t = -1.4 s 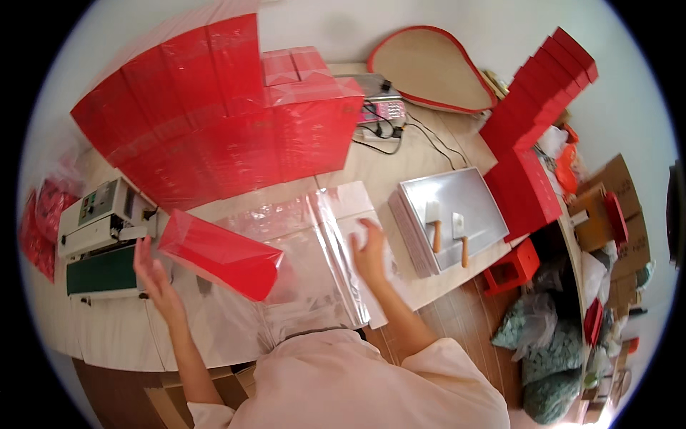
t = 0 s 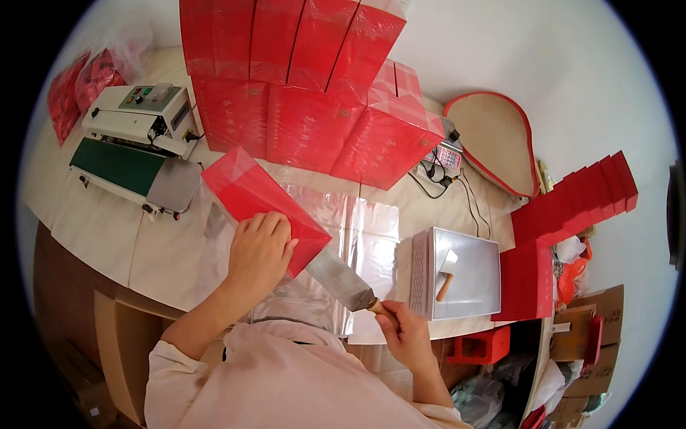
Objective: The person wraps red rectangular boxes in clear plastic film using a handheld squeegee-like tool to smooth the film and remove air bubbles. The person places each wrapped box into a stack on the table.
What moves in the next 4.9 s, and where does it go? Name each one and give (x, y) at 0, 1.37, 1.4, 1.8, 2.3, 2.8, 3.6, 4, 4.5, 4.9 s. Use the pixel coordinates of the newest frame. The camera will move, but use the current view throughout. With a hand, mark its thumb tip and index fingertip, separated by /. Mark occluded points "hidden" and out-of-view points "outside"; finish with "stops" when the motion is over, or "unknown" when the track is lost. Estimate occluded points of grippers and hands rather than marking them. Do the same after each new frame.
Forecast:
metal scraper with wooden handle: (354, 292) (328, 254) (328, 253) (327, 253) (331, 258) (351, 251) (313, 260) (300, 265) (322, 276) (343, 290)
left hand: (293, 241)/(285, 236) (273, 230)/(283, 217) (272, 230)/(283, 215) (276, 228)/(282, 220) (271, 228)/(278, 221) (267, 233)/(269, 226) (270, 283)/(271, 262) (260, 266)/(260, 260) (280, 247)/(274, 238) (296, 241)/(286, 228)
right hand: (377, 317)/(382, 306) (351, 274)/(362, 275) (351, 274)/(362, 274) (351, 273)/(361, 272) (359, 280)/(368, 273) (373, 276)/(380, 274) (333, 288)/(340, 280) (319, 293)/(327, 282) (345, 302)/(351, 292) (365, 312)/(371, 304)

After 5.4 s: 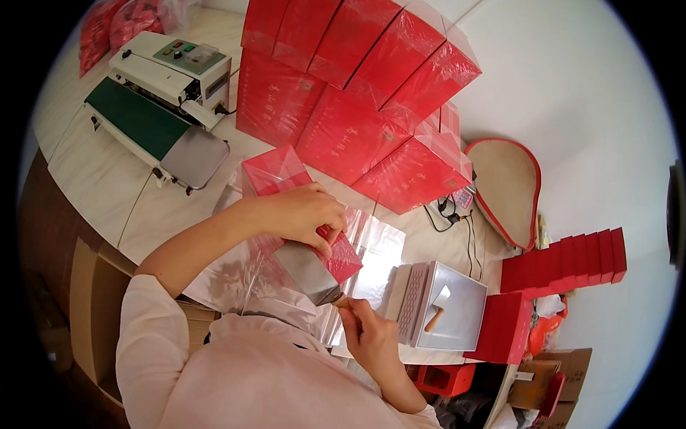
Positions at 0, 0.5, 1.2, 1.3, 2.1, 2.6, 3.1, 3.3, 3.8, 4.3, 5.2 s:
red box in clear plastic film: (300, 217) (302, 219) (299, 221) (296, 226) (294, 231) (290, 223) (291, 227) (294, 221) (299, 221) (297, 223) (276, 209)
metal scraper with wooden handle: (319, 283) (336, 288) (309, 243) (306, 231) (263, 167) (303, 228) (289, 187) (326, 253) (339, 260) (292, 158) (443, 321)
left hand: (327, 259)/(319, 244) (276, 159)/(277, 149) (247, 173)/(262, 169) (246, 173)/(262, 169) (251, 168)/(264, 168) (245, 158)/(265, 155) (247, 150)/(259, 146) (259, 155)/(267, 147) (258, 157)/(264, 145) (260, 157)/(263, 144) (231, 147)/(241, 135)
right hand: (340, 312)/(348, 307) (355, 321)/(361, 320) (337, 268)/(341, 261) (335, 254)/(340, 249) (294, 183)/(307, 182) (328, 251)/(338, 248) (313, 201)/(321, 194) (351, 275)/(357, 270) (358, 284)/(369, 286) (314, 169)/(326, 170) (439, 324)/(436, 330)

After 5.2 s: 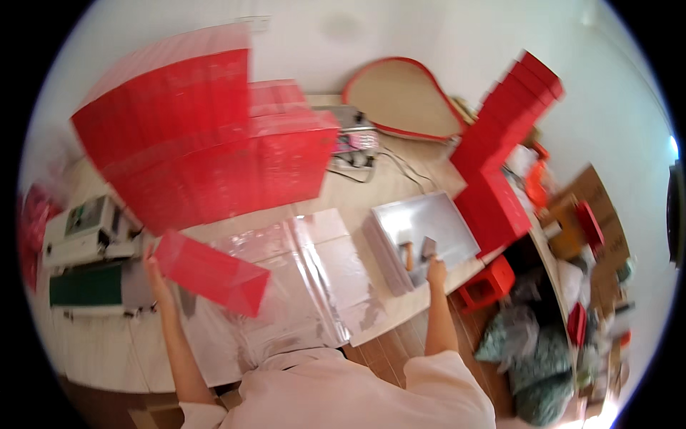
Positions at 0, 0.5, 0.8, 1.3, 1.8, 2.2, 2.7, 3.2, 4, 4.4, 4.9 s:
red box in clear plastic film: (212, 273) (240, 265) (239, 277) (219, 279) (230, 291) (230, 285) (242, 281) (260, 274) (278, 275) (266, 279) (249, 281)
metal scraper with wooden handle: (406, 246) (406, 246) (406, 246) (406, 246) (406, 246) (406, 246) (406, 246) (406, 246) (390, 242) (347, 260) (341, 276)
left hand: (148, 257)/(152, 242) (214, 314)/(220, 309) (266, 321)/(282, 320) (226, 300)/(236, 286) (190, 300)/(197, 283) (166, 307)/(169, 285) (232, 327)/(199, 283) (275, 303)/(281, 294) (276, 260)/(266, 257) (279, 266)/(270, 270) (270, 270)/(260, 271)
right hand: (428, 256)/(432, 263) (273, 231)/(277, 208) (176, 264)/(171, 214) (276, 331)/(260, 265) (288, 337)/(292, 284) (285, 321)/(290, 261) (343, 269)/(382, 235) (407, 272)/(409, 265) (395, 260)/(398, 257) (368, 276)/(368, 268) (366, 287)/(364, 279)

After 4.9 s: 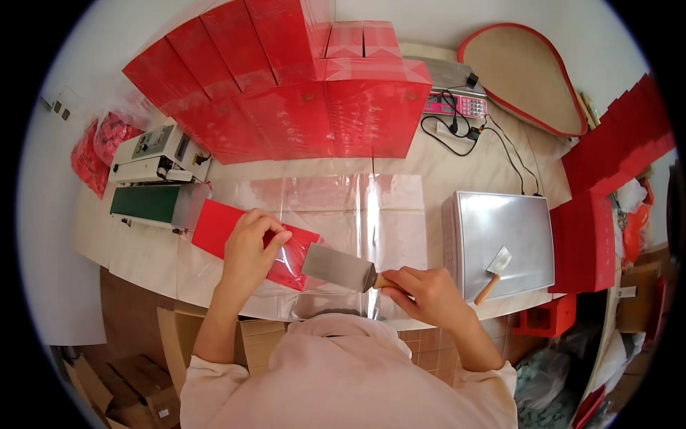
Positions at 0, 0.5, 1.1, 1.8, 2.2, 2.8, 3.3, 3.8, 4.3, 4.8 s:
metal scraper with wooden handle: (353, 272) (321, 279) (310, 280) (317, 291) (309, 270) (326, 284) (307, 253) (303, 249) (381, 264) (478, 234)
left hand: (286, 236)/(276, 233) (291, 304)/(287, 288) (272, 275)/(263, 271) (288, 247)/(281, 243) (275, 231)/(275, 228) (272, 229)/(271, 227) (281, 228)/(276, 199) (288, 238)/(284, 232) (185, 225)/(181, 210) (179, 226)/(199, 209)
right hand: (385, 291)/(387, 280) (354, 297)/(362, 290) (347, 295)/(355, 287) (361, 305)/(363, 292) (356, 286)/(357, 275) (371, 303)/(374, 289) (349, 266)/(363, 262) (341, 261)/(350, 256) (421, 265)/(424, 264) (477, 245)/(484, 247)

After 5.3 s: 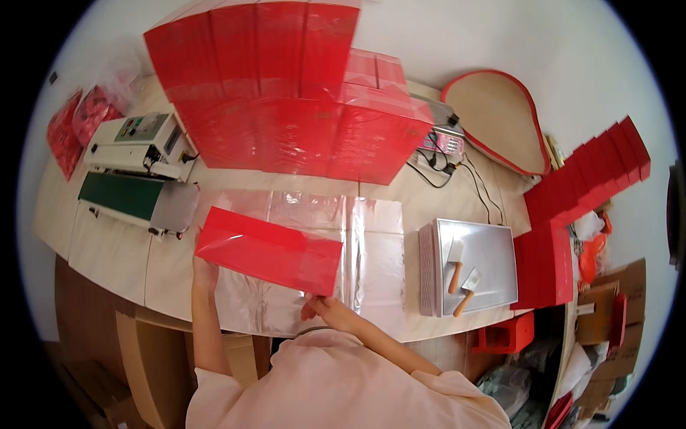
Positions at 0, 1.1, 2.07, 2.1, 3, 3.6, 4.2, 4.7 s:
red box in clear plastic film: (269, 252) (279, 253) (267, 248) (266, 248) (258, 246) (262, 249) (245, 253) (245, 253)
metal scraper with wooden handle: (468, 289) (470, 283) (361, 307) (361, 306) (333, 274) (381, 287) (334, 279) (323, 286)
left hand: (195, 232)/(211, 221) (250, 286)/(256, 284) (301, 270)/(289, 271) (301, 270)/(290, 271) (285, 270)/(288, 264) (282, 271)/(286, 266) (281, 303)/(270, 289) (280, 306)/(276, 290)
right hand: (307, 295)/(304, 311) (465, 291)/(470, 294) (387, 326)/(393, 313) (386, 327)/(391, 314) (359, 293)/(365, 282) (410, 302)/(411, 291) (364, 298)/(367, 286) (351, 308)/(355, 293)

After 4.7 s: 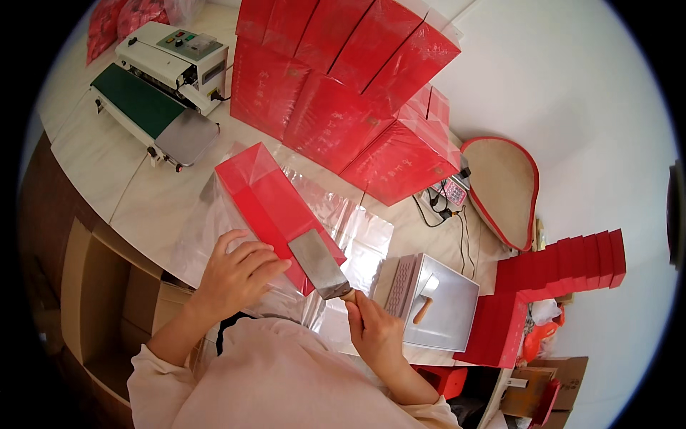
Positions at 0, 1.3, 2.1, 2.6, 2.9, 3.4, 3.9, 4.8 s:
red box in clear plastic film: (280, 217) (279, 220) (281, 213) (281, 217) (283, 217) (283, 225) (279, 231) (287, 233)
metal scraper with wooden handle: (327, 276) (361, 296) (304, 277) (325, 283) (339, 292) (291, 234) (244, 174) (257, 171)
left hand: (275, 281)/(280, 264) (308, 254)/(300, 241) (310, 236)/(310, 227) (220, 151)/(227, 144) (215, 163)/(232, 157) (223, 176)/(241, 173) (225, 180)/(240, 176) (229, 175)/(246, 180)
right hand: (345, 305)/(354, 292) (384, 321)/(387, 315) (326, 304)/(334, 296) (346, 310)/(351, 305) (362, 319)/(367, 311) (317, 257)/(324, 252) (266, 189)/(277, 189) (276, 186)/(289, 187)

